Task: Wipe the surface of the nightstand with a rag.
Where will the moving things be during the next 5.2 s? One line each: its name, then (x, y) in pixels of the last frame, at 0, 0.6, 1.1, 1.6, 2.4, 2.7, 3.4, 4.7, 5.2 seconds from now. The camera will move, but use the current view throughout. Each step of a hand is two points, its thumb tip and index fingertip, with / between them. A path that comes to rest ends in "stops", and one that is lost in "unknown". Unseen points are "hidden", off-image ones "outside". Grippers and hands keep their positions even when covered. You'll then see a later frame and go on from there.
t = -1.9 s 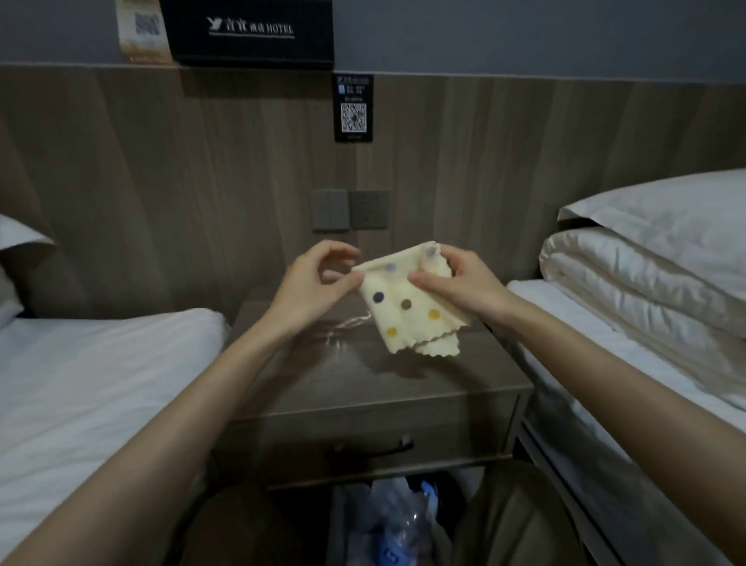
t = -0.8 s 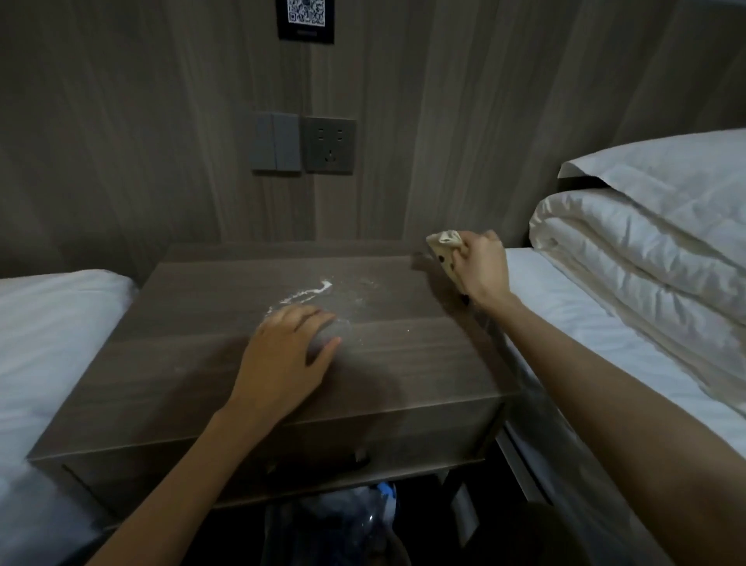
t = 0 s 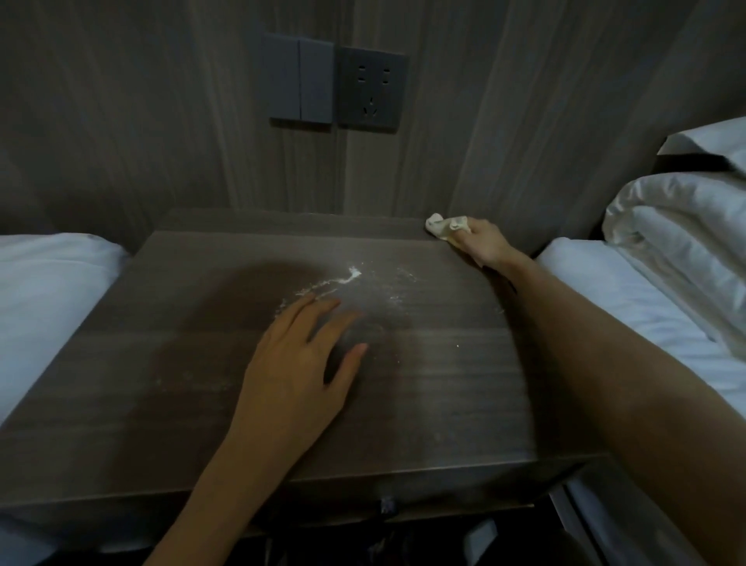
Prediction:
yellow polka-dot rag: (446, 228) (479, 298) (504, 363) (425, 420) (541, 325) (479, 242) (405, 220) (359, 452) (423, 410)
left hand: (358, 345)/(351, 313) (353, 344)/(348, 312) (322, 417)/(325, 369) (235, 501)/(243, 446) (212, 413)/(221, 346) (241, 365)/(241, 325) (232, 359)/(240, 311) (223, 359)/(233, 319) (216, 368)/(227, 321)
right hand: (452, 228)/(447, 232) (489, 301)/(467, 301) (515, 363)/(486, 364) (444, 423)/(411, 417) (573, 341)/(530, 317) (499, 252)/(473, 241) (405, 225)/(393, 222) (372, 449)/(323, 453) (427, 405)/(378, 399)

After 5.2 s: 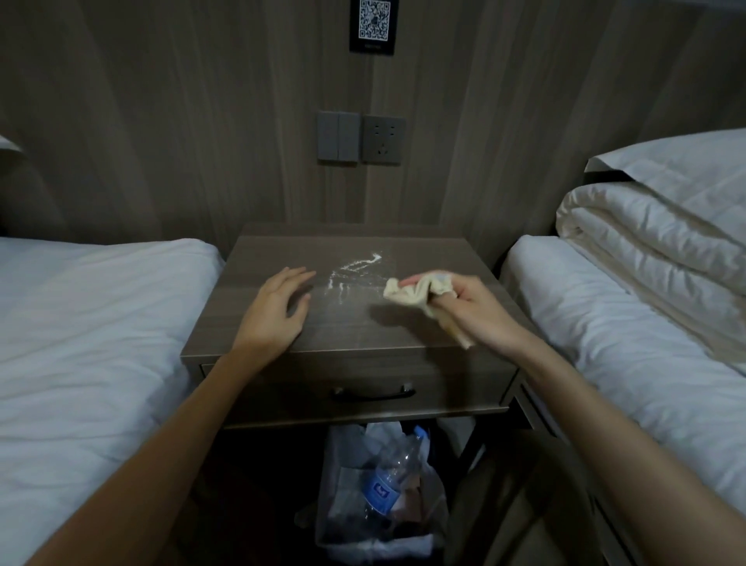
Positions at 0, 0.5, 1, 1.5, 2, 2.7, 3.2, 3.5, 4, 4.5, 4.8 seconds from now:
yellow polka-dot rag: (424, 292) (415, 228) (377, 221) (368, 232) (366, 272) (373, 355) (406, 292) (384, 245) (362, 228) (325, 230) (317, 253)
left hand: (307, 296)/(311, 272) (275, 291)/(274, 273) (270, 291)/(268, 269) (269, 293)/(268, 270) (268, 288)/(267, 268) (263, 290)/(268, 275) (264, 292)/(268, 276) (260, 290)/(263, 276) (268, 288)/(265, 267) (267, 288)/(264, 266) (263, 286)/(258, 266)
right hand: (426, 290)/(402, 288) (422, 233)/(410, 226) (368, 219)/(372, 222) (372, 235)/(357, 236) (369, 271)/(351, 273) (378, 346)/(358, 355) (410, 286)/(385, 289) (387, 244)/(373, 246) (366, 229)/(364, 232) (327, 227)/(318, 231) (317, 256)/(304, 255)

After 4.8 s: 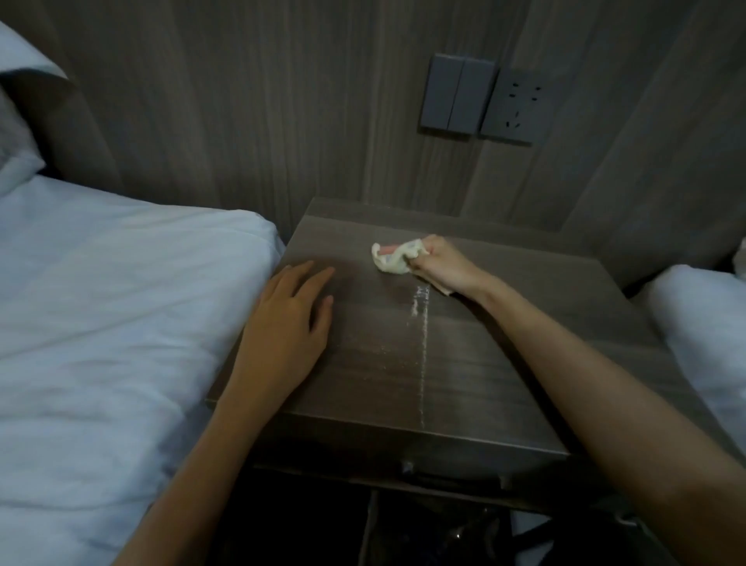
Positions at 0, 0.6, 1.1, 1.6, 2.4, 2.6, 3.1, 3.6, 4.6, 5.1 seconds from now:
yellow polka-dot rag: (400, 257) (422, 405) (468, 395) (451, 250) (324, 279) (326, 321) (451, 438) (283, 344) (631, 415) (553, 396)
left hand: (326, 300)/(324, 268) (302, 286)/(307, 258) (254, 336)/(243, 298) (256, 346)/(246, 305) (255, 346)/(247, 302) (253, 346)/(245, 306) (248, 347)/(236, 315) (214, 381)/(216, 351) (350, 387)/(352, 346) (329, 387)/(324, 346)
right hand: (400, 261)/(382, 256) (431, 415)/(412, 419) (478, 400)/(446, 422) (456, 264)/(453, 259) (334, 288)/(312, 275) (332, 332)/(309, 317) (458, 466)/(423, 466) (274, 371)/(238, 339) (702, 488)/(648, 430) (583, 456)/(553, 396)

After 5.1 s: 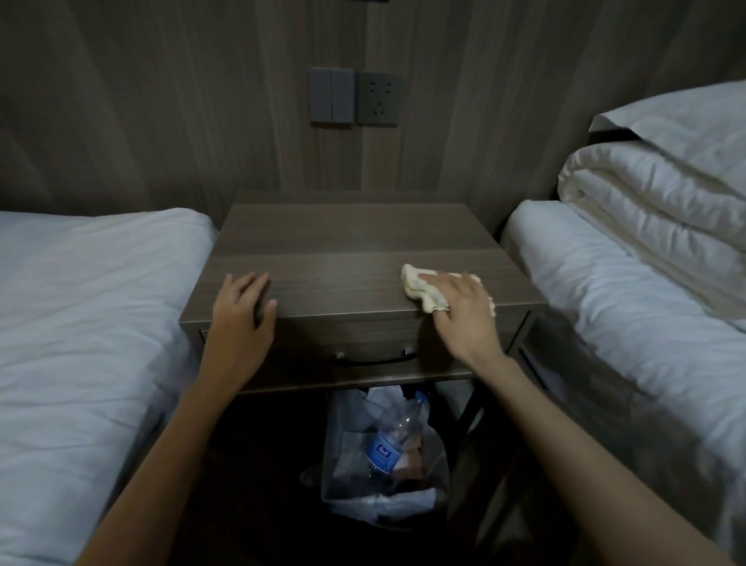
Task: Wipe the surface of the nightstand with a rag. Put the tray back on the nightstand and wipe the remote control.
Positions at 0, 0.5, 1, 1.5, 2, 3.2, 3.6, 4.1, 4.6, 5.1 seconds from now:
yellow polka-dot rag: (431, 289) (369, 334) (408, 300) (402, 303) (434, 259) (436, 178) stops
black hotel organizer tray: hidden hidden hidden outside outside outside outside outside outside (288, 14)
left hand: (269, 303)/(262, 279) (273, 326)/(267, 297) (301, 288)/(299, 253) (382, 247)/(384, 254) (385, 229)/(393, 224) outside outside outside outside (197, 99)/outside
right hand: (441, 308)/(426, 284) (388, 346)/(361, 330) (412, 285)/(420, 274) (414, 263)/(392, 283) (452, 225)/(440, 239) outside outside outside outside (370, 106)/outside

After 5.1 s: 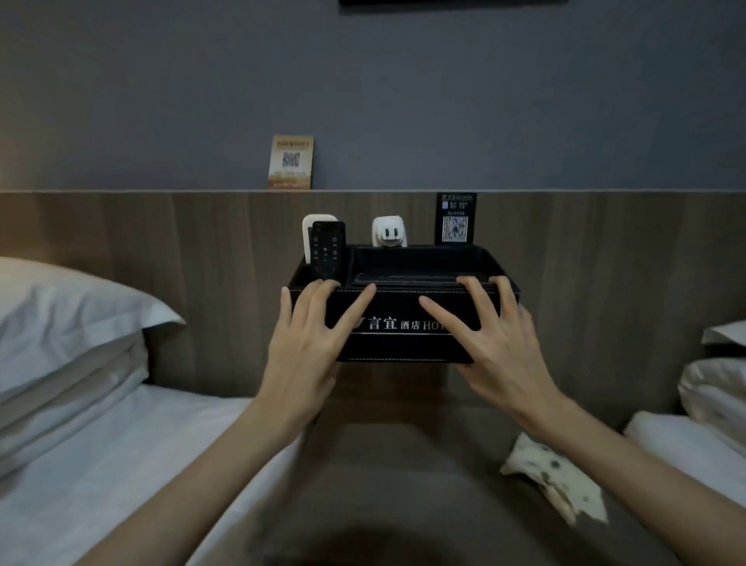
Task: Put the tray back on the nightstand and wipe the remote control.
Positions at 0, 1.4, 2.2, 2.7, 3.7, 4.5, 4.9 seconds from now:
yellow polka-dot rag: (557, 477) (557, 477) (557, 477) (557, 477) (524, 481) (523, 482) (499, 492)
black hotel organizer tray: (399, 303) (393, 410) stops
slim black remote control: (326, 259) (341, 389) (344, 390) (346, 346) (459, 520) (473, 541) (477, 548)
left hand: (324, 352)/(361, 282) (326, 483)/(362, 422) (353, 391)/(339, 389) (351, 325)/(340, 317) (452, 466)/(455, 435) (461, 497)/(462, 461) (463, 499)/(465, 462)
right hand: (459, 352)/(433, 292) (466, 476)/(421, 422) (448, 453)/(418, 414) (511, 459)/(493, 418) (522, 485)/(516, 461) (516, 466)/(506, 439) (483, 476)/(476, 440)

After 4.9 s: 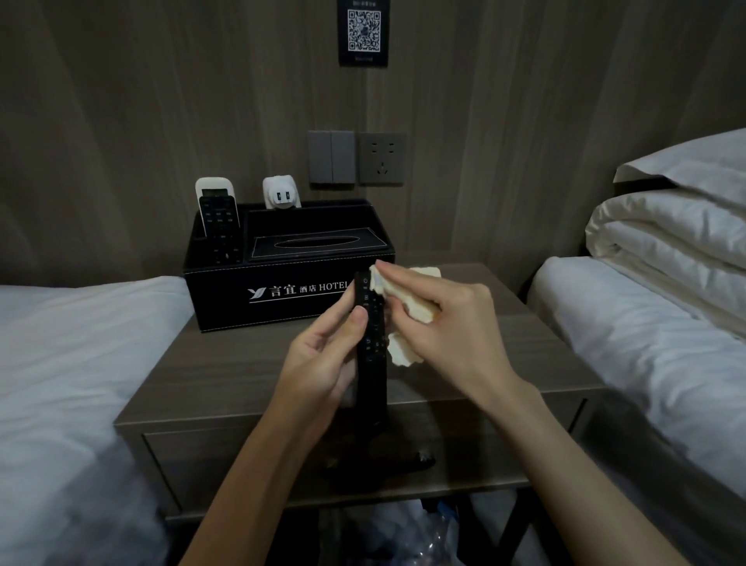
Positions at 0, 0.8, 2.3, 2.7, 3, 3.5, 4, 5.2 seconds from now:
yellow polka-dot rag: (408, 307) (395, 374) (389, 371) (446, 330) (446, 341) (494, 343) (494, 343) (429, 298)
slim black remote control: (371, 350) (312, 316) (332, 324) (331, 321) (350, 325) (360, 305) (349, 310) (392, 336)
left hand: (366, 320)/(370, 286) (291, 283)/(279, 252) (309, 289)/(298, 268) (304, 286)/(296, 264) (324, 289)/(329, 259) (325, 294)/(321, 267) (328, 296)/(317, 270) (382, 314)/(389, 279)
right hand: (392, 296)/(383, 256) (386, 378)/(358, 345) (383, 365)/(355, 341) (441, 322)/(416, 303) (400, 321)/(395, 309) (378, 338)/(389, 320) (370, 339)/(373, 325) (414, 277)/(407, 257)

